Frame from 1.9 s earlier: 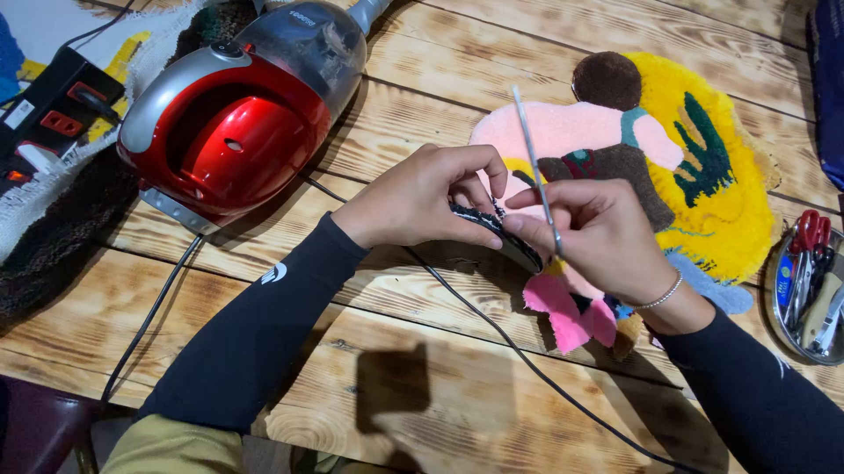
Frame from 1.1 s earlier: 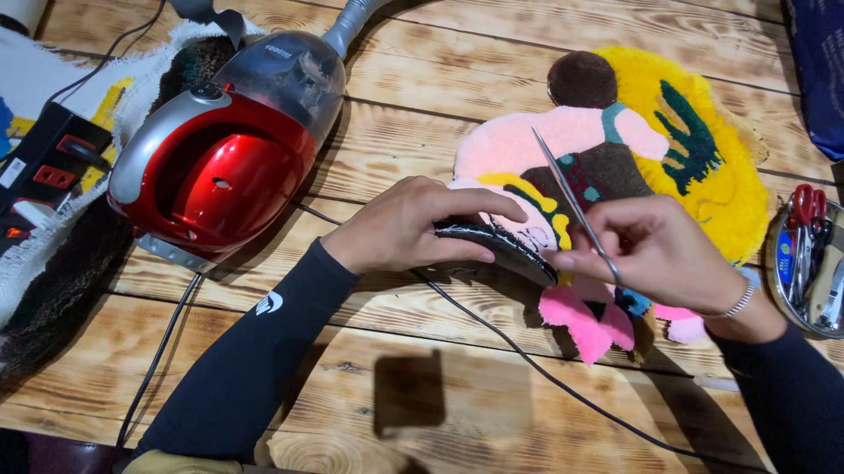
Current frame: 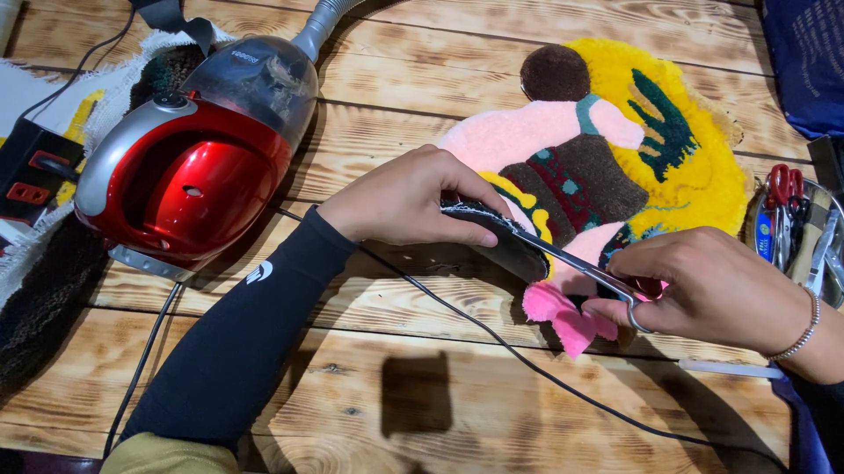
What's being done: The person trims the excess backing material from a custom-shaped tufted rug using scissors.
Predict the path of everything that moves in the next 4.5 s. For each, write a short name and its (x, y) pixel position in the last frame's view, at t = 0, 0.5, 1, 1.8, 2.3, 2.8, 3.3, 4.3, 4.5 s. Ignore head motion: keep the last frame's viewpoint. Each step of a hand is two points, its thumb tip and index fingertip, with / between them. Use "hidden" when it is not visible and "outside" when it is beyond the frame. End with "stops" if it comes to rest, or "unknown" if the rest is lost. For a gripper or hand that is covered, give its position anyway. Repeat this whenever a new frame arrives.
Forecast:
left hand: (488, 246)/(503, 219) (491, 242)/(503, 215) (492, 243)/(511, 216) (488, 246)/(517, 227) (489, 247)/(511, 223) (489, 246)/(510, 224) (488, 250)/(512, 228) stops
right hand: (593, 319)/(615, 285) (589, 306)/(621, 293) (587, 312)/(622, 287) (584, 313)/(623, 289) (582, 304)/(601, 283) (590, 313)/(622, 290) (584, 319)/(586, 292) (580, 328)/(587, 299) (584, 326)/(603, 298)

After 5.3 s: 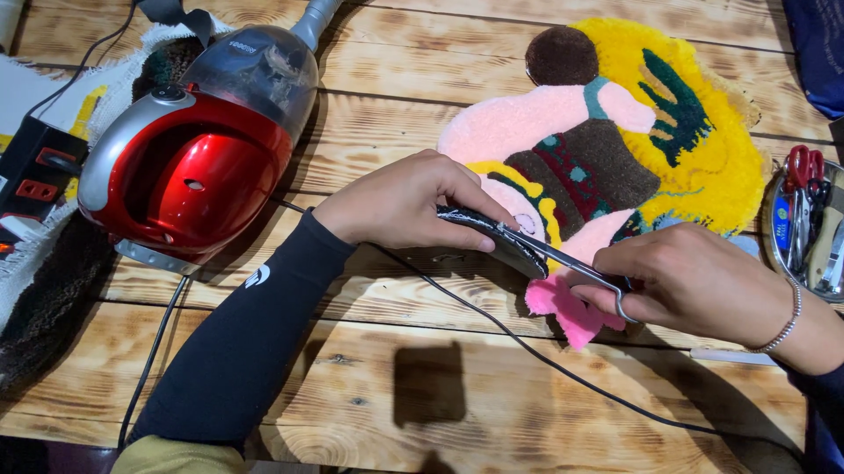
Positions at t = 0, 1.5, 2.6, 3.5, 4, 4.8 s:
colorful tufted rug: (599, 169) (599, 171) (607, 172) (615, 173) (616, 171) (602, 171)
long silver scissors: (564, 259) (566, 265) (564, 268) (524, 192) (542, 188) (541, 214)
left hand: (484, 254)/(513, 227) (484, 252)/(509, 227) (485, 252)/(514, 227) (492, 253)/(511, 214) (493, 254)/(500, 225) (460, 290)/(466, 276)
right hand: (578, 305)/(599, 293) (591, 318)/(615, 297) (573, 319)/(603, 296) (512, 243)/(511, 232) (522, 236)/(517, 225) (532, 259)/(536, 251)

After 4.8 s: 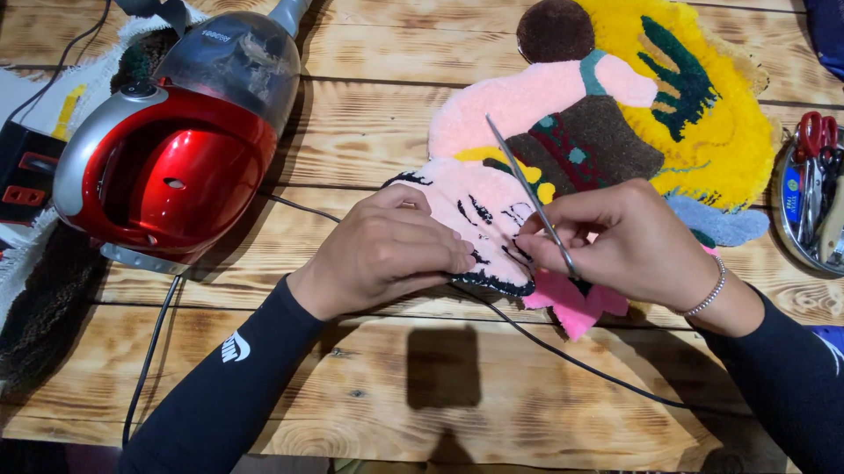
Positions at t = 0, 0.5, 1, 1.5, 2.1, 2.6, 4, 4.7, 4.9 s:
long silver scissors: (534, 200) (518, 194) (542, 224) (534, 253) (541, 249) (568, 221) (553, 244) stops
left hand: (449, 284)/(454, 270) (461, 272)/(455, 244) (466, 250)/(465, 222) (464, 246)/(469, 220) (465, 247)/(475, 220) (470, 244)/(489, 200) (474, 235)/(482, 210) stops
right hand: (525, 249)/(529, 239) (507, 250)/(503, 235) (540, 289)/(581, 269) (545, 306)/(581, 277) (555, 294)/(583, 268) (572, 283)/(589, 261) (617, 306)/(606, 262) (609, 305)/(605, 266) (593, 300)/(607, 270)

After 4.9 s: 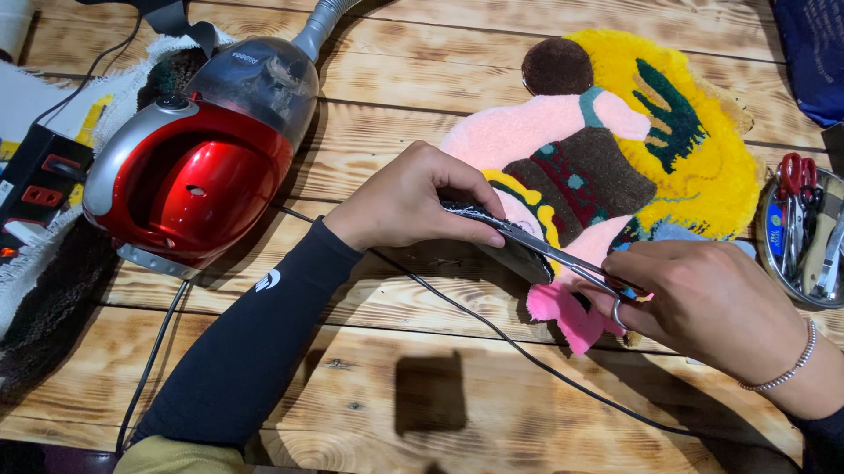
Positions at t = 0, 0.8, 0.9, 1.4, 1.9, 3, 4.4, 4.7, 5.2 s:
colorful tufted rug: (595, 176) (594, 176) (594, 176) (594, 176) (596, 176) (595, 174) (602, 179) (584, 176) (549, 131)
long silver scissors: (554, 254) (540, 249) (540, 249) (534, 251) (540, 251) (542, 253) (587, 216) (628, 227) (630, 120)
left hand: (493, 245)/(496, 221) (492, 246)/(497, 222) (493, 245)/(497, 222) (495, 252)/(498, 225) (493, 256)/(494, 231) (496, 254)/(496, 227) (467, 234)/(471, 202) (452, 198)/(454, 165) (452, 205)/(449, 175)
right hand: (596, 308)/(609, 282) (585, 297)/(590, 271) (582, 296)/(588, 275) (557, 301)/(574, 274) (578, 293)/(586, 274) (562, 299)/(582, 276) (559, 276)/(566, 245) (586, 260)/(628, 239) (593, 169)/(627, 135)

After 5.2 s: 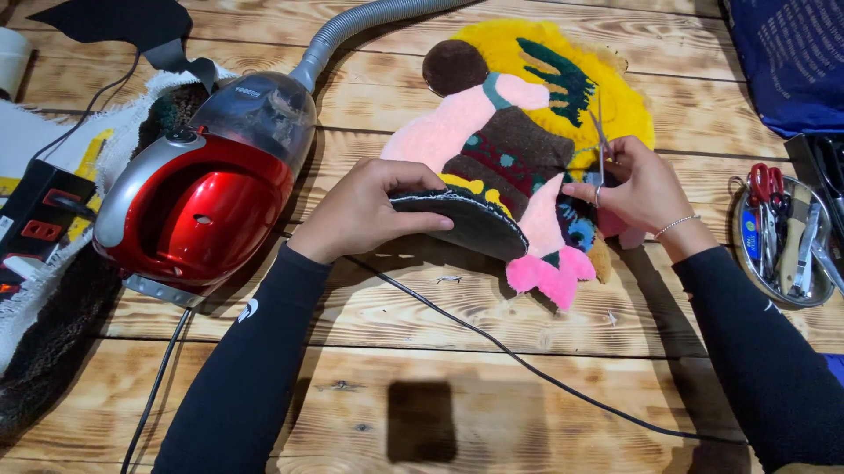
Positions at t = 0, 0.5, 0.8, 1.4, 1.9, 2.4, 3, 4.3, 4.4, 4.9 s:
colorful tufted rug: (530, 158) (513, 158) (512, 156) (509, 140) (511, 134) (509, 136) (494, 142) stops
long silver scissors: (601, 147) (555, 184) (549, 193) (541, 186) stops
small white backing scrap: (448, 279) (448, 279) (448, 279) (448, 279) (448, 279) (448, 279) hidden (466, 280) (463, 283) (446, 297)
left hand: (446, 228)/(442, 201) (446, 210)/(437, 188) (443, 214)/(433, 193) (443, 176)/(445, 137) (431, 158)/(426, 120) (430, 158)/(426, 120) (430, 161)/(426, 126) (439, 167)/(436, 131) (439, 168)/(435, 130) (440, 174)/(435, 139)
right hand: (571, 190)/(599, 159) (581, 228)/(593, 176) (587, 225)/(596, 206) (593, 219)/(596, 206) (567, 297)/(573, 294) (476, 320)/(493, 272) (414, 311)/(395, 270) (479, 284)/(482, 275) (474, 293)/(466, 263) (448, 322)/(449, 277)

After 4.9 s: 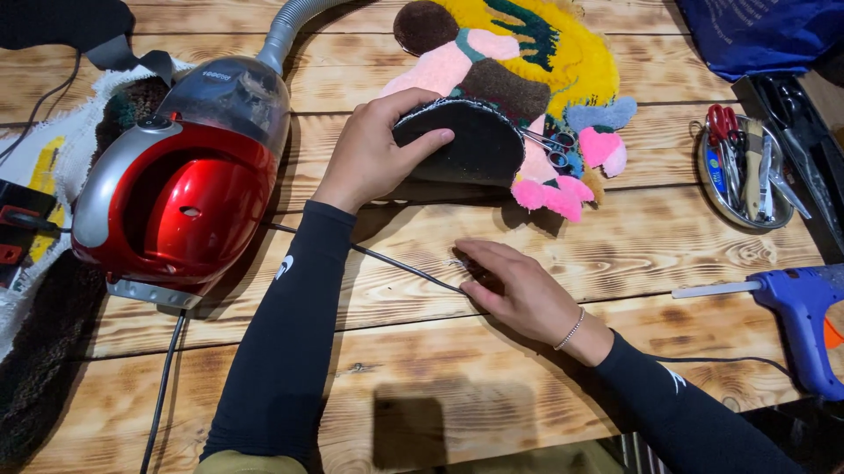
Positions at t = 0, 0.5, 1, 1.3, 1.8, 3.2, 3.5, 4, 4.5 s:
long silver scissors: (545, 142) (545, 142) (545, 142) (545, 142) (545, 142) (536, 150) (552, 150) (542, 188) (518, 192)
left hand: (450, 136)/(439, 104) (449, 135)/(442, 103) (450, 137)/(443, 105) (453, 139)/(446, 108) (449, 184)/(452, 159) (462, 192)/(486, 153) (467, 189)/(482, 148) (471, 190)/(490, 165) (470, 196)/(477, 176)
right hand: (466, 287)/(461, 244) (465, 273)/(453, 261) (465, 258)/(457, 245) (450, 275)/(448, 249) (543, 204)/(537, 191) (559, 183)/(561, 164) (578, 191)/(582, 178) (560, 234)/(585, 203) (561, 232)/(551, 196)

